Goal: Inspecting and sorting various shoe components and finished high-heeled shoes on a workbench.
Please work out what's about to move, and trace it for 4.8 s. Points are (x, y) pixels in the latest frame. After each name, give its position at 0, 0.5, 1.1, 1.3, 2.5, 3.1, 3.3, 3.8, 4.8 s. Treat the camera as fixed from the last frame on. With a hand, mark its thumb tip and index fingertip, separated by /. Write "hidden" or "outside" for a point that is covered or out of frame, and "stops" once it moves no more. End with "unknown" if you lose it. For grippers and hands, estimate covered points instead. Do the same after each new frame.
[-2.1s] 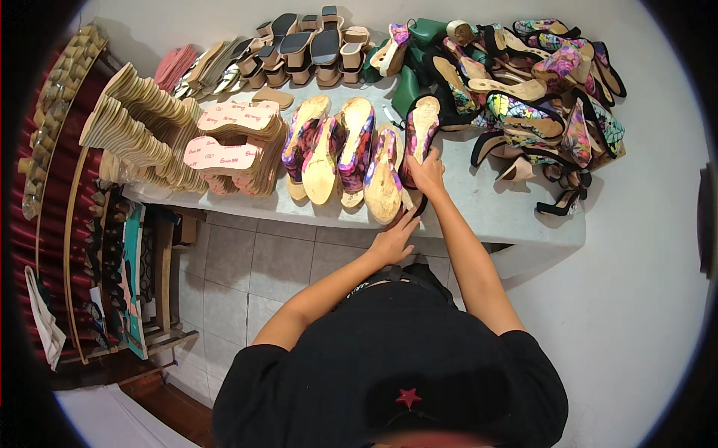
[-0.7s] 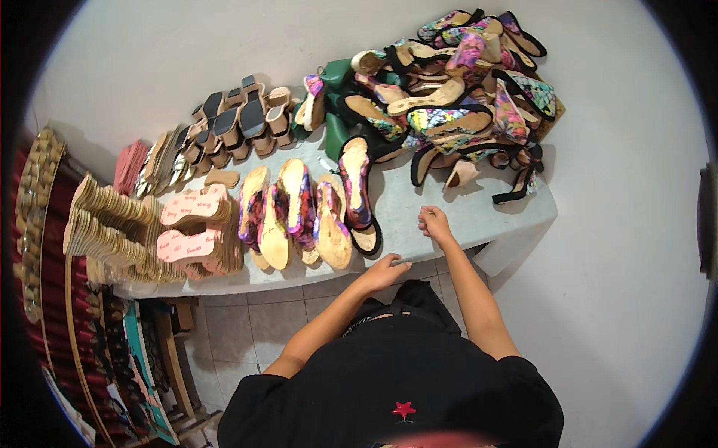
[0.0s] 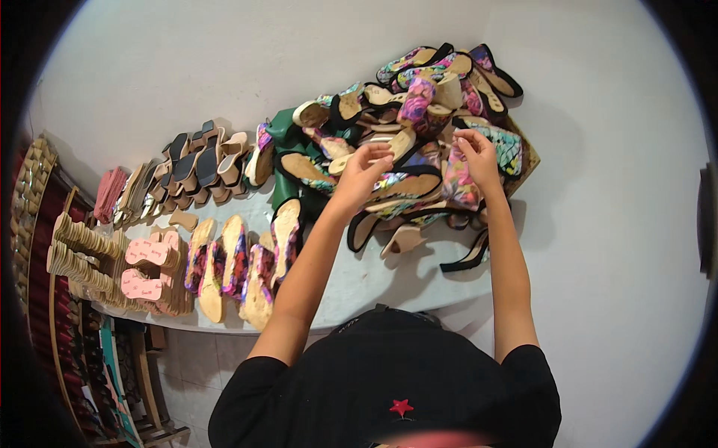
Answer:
pink-purple floral heeled shoe: (416, 101) (422, 96) (393, 82) (361, 90) (198, 192) (242, 233) (230, 241) (209, 242) (191, 227)
dark floral wedge shoe with black trim: (495, 72) (488, 62) (489, 58) (477, 39) (210, 264) (255, 282) (257, 288) (238, 255) (183, 260)
left hand: (389, 158)/(389, 149) (429, 112)/(421, 76) (403, 91)/(384, 56) (378, 99)/(346, 68) (223, 265)/(213, 250) (242, 295)/(245, 275) (241, 307)/(230, 284) (239, 276)/(208, 269) (183, 282)/(163, 265)
right hand: (458, 139)/(453, 135) (492, 81)/(504, 71) (502, 66)/(511, 63) (496, 47)/(495, 51) (221, 311)/(216, 255) (236, 251)/(255, 237) (245, 241)/(247, 240) (227, 211)/(225, 220) (179, 225)/(184, 237)

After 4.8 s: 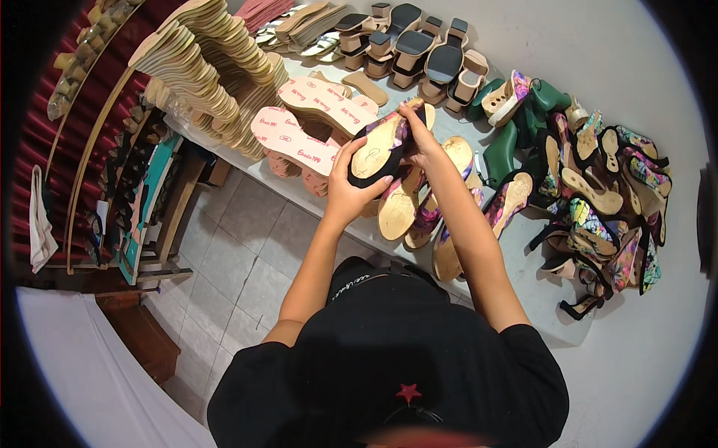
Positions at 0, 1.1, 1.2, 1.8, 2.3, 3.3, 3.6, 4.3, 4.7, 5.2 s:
pink-purple floral heeled shoe: (420, 119) (373, 188) (372, 189) (393, 150) (381, 160) (413, 131) stops
dark floral wedge shoe with black trim: (383, 146) (390, 148) (389, 148) (456, 124) (418, 140) (379, 158) (377, 157) (375, 158) (376, 158) (370, 156)
left hand: (385, 179)/(364, 141) (377, 200)/(361, 179) (379, 195)/(363, 173) (381, 193)/(369, 169) (380, 193)/(366, 166) (384, 187)/(387, 175) (385, 185)/(389, 174) (383, 182)/(391, 169) (381, 181)/(391, 172) (388, 184)/(388, 172)
right hand: (400, 104)/(388, 117) (409, 101)/(395, 118) (409, 101)/(394, 118) (479, 89)/(461, 96) (439, 96)/(420, 109) (399, 110)/(389, 126) (398, 109)/(392, 124) (423, 148)/(396, 112) (417, 139)/(383, 116) (406, 136)/(382, 116)

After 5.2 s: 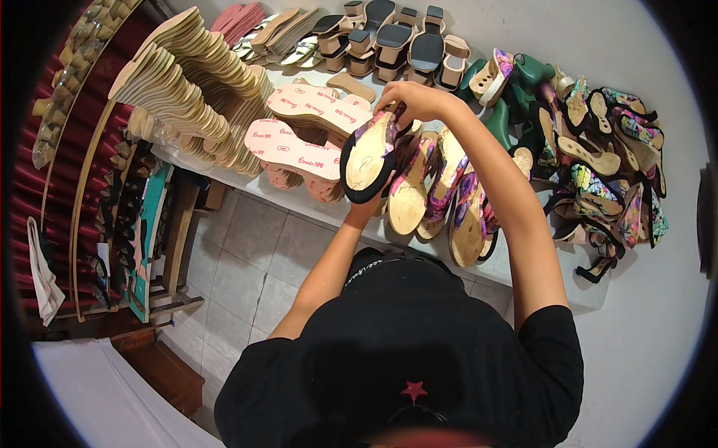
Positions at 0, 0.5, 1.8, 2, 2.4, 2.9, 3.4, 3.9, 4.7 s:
dark floral wedge shoe with black trim: hidden hidden hidden hidden (614, 183) (614, 183) (590, 177) (586, 165) (581, 184)
left hand: (391, 179)/(389, 167) (396, 177)/(388, 160) (389, 245)/(370, 250) (440, 249)/(420, 253) (508, 204)/(522, 199) (571, 209)/(568, 188) (577, 204)/(587, 170) (568, 211)/(574, 170) (584, 204)/(576, 191)
right hand: (403, 128)/(376, 112) (406, 131)/(369, 112) (483, 185)/(486, 163) (509, 201)/(513, 184) (557, 212)/(561, 200) (601, 219)/(604, 214) (605, 166)/(617, 167) (607, 168)/(621, 156) (591, 241)/(597, 231)

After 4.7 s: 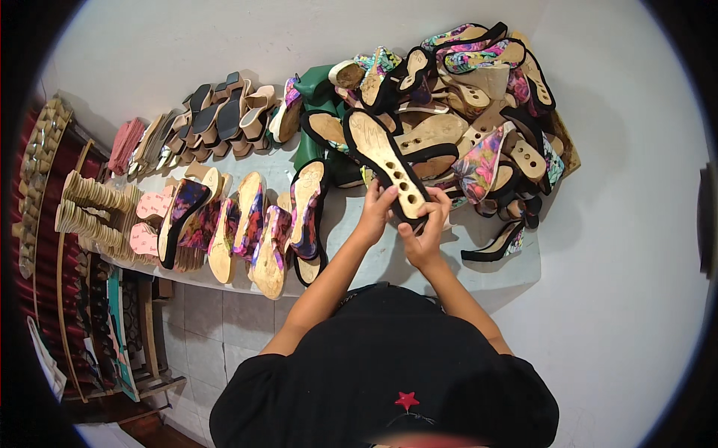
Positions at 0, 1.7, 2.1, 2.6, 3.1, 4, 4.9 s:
dark floral wedge shoe with black trim: (385, 166) hidden (275, 233) (276, 219) (278, 206) (265, 200) (219, 235)
pink floral wedge shoe: (482, 164) (240, 263) (225, 240) (272, 241) (312, 236) (311, 216) (246, 236)
left hand: (393, 186)/(394, 174) (232, 234)/(253, 236) (234, 238)/(229, 215) (242, 216)/(268, 208) (261, 227)/(291, 224) (230, 234)/(248, 208) (207, 246)/(229, 221)
right hand: (398, 227)/(420, 209) (266, 239)/(237, 201) (263, 231)/(239, 195) (275, 183)/(269, 183) (293, 165)/(287, 179) (272, 161)/(264, 165) (223, 254)/(212, 216)

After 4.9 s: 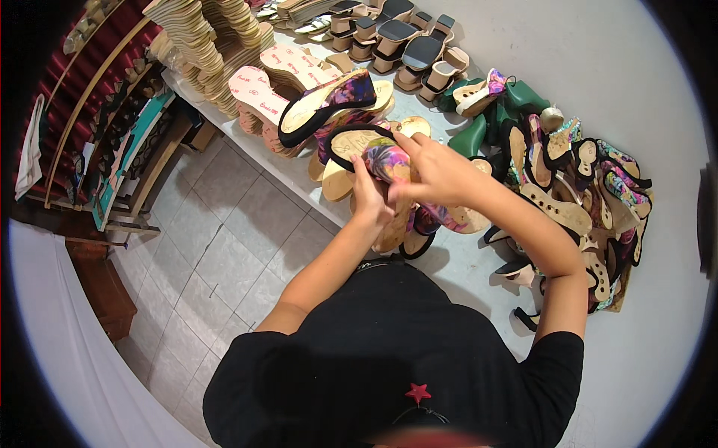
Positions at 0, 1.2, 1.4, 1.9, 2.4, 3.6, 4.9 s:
dark floral wedge shoe with black trim: (359, 148) (360, 162) (354, 158) (351, 166) (348, 171) (343, 178) (338, 175)
pink floral wedge shoe: (421, 185) (391, 104) (386, 97) (389, 104) (379, 115) (373, 123) (371, 118)
left hand: (351, 153)/(387, 147) (311, 181)/(316, 176) (315, 185)/(320, 181) (323, 186)/(326, 185) (326, 188)/(327, 187) (326, 187)/(322, 185) (438, 197)/(440, 194)
right hand: (395, 187)/(400, 137) (389, 120)/(352, 101) (389, 109)/(351, 87) (385, 114)/(351, 105) (375, 129)/(341, 123) (369, 145)/(328, 127) (453, 225)/(477, 200)

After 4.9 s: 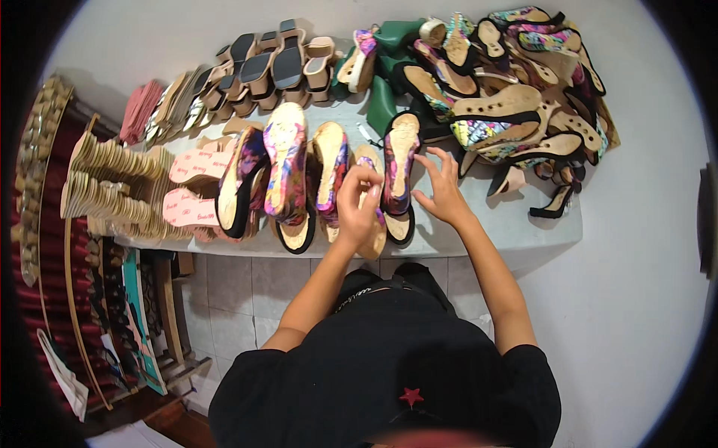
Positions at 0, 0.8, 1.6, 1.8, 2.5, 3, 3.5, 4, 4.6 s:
floral block-heel shoe with white edge: (359, 60) (365, 50) (349, 38) (335, 33) (437, 119) (422, 185) (350, 175) (350, 149) (358, 155)
pink-purple floral wedge shoe with black trim: (445, 69) (440, 64) (438, 63) (448, 57) (474, 116) (466, 157) (465, 74) (473, 75) (473, 75)
wooden heeled sole with holes: hidden hidden (356, 65) (356, 65) (356, 65) (356, 65) (356, 65) (357, 62) (367, 47)
left hand: (378, 186)/(379, 181) (372, 76)/(351, 61) (339, 37)/(323, 44) (318, 50)/(310, 47) (437, 191)/(441, 144) (438, 195)/(426, 175) (363, 169)/(354, 159) (365, 165)/(320, 154) (354, 165)/(333, 149)
right hand: (417, 191)/(419, 155) (447, 77)/(440, 70) (444, 83)/(452, 58) (445, 80)/(461, 63) (520, 139)/(469, 105) (517, 169)/(465, 142) (484, 90)/(488, 73) (352, 76)/(362, 52) (368, 43)/(383, 32)

